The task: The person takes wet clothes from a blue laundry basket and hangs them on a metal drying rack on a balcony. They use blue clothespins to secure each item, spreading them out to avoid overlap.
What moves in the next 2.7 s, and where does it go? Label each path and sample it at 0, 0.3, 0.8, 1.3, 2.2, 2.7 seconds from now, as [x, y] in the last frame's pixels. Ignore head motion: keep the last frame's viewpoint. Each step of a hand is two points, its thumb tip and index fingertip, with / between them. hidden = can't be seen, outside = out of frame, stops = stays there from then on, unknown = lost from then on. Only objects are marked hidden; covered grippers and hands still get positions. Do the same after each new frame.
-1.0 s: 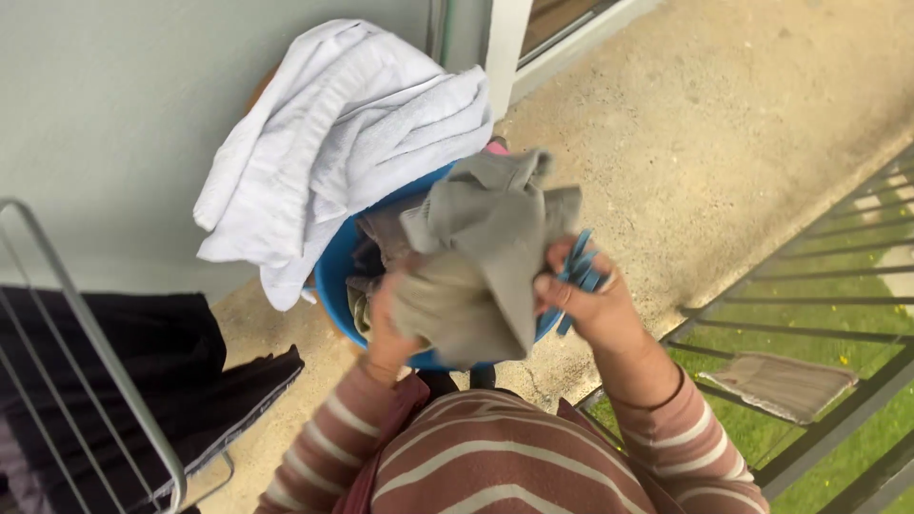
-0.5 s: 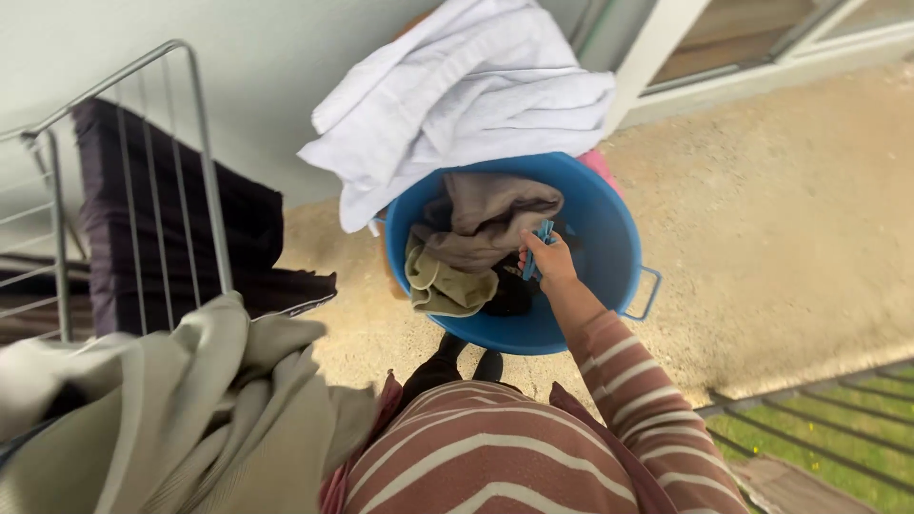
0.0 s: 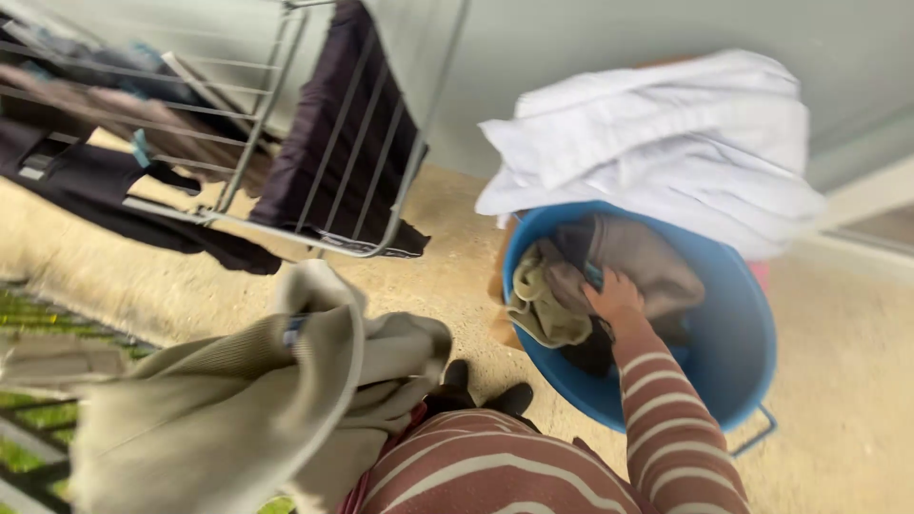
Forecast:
grey-beige ribbed garment: [318, 368] [294, 401] [302, 420] [159, 400] [309, 333] [324, 295]
bunch of blue clothespins: [593, 276] [548, 280] [375, 350] hidden hidden hidden
right hand: [584, 282]/[605, 258] [574, 294]/[594, 286] [360, 301]/[352, 301] [192, 409]/[167, 395] [298, 343]/[259, 324] [302, 317]/[274, 282]

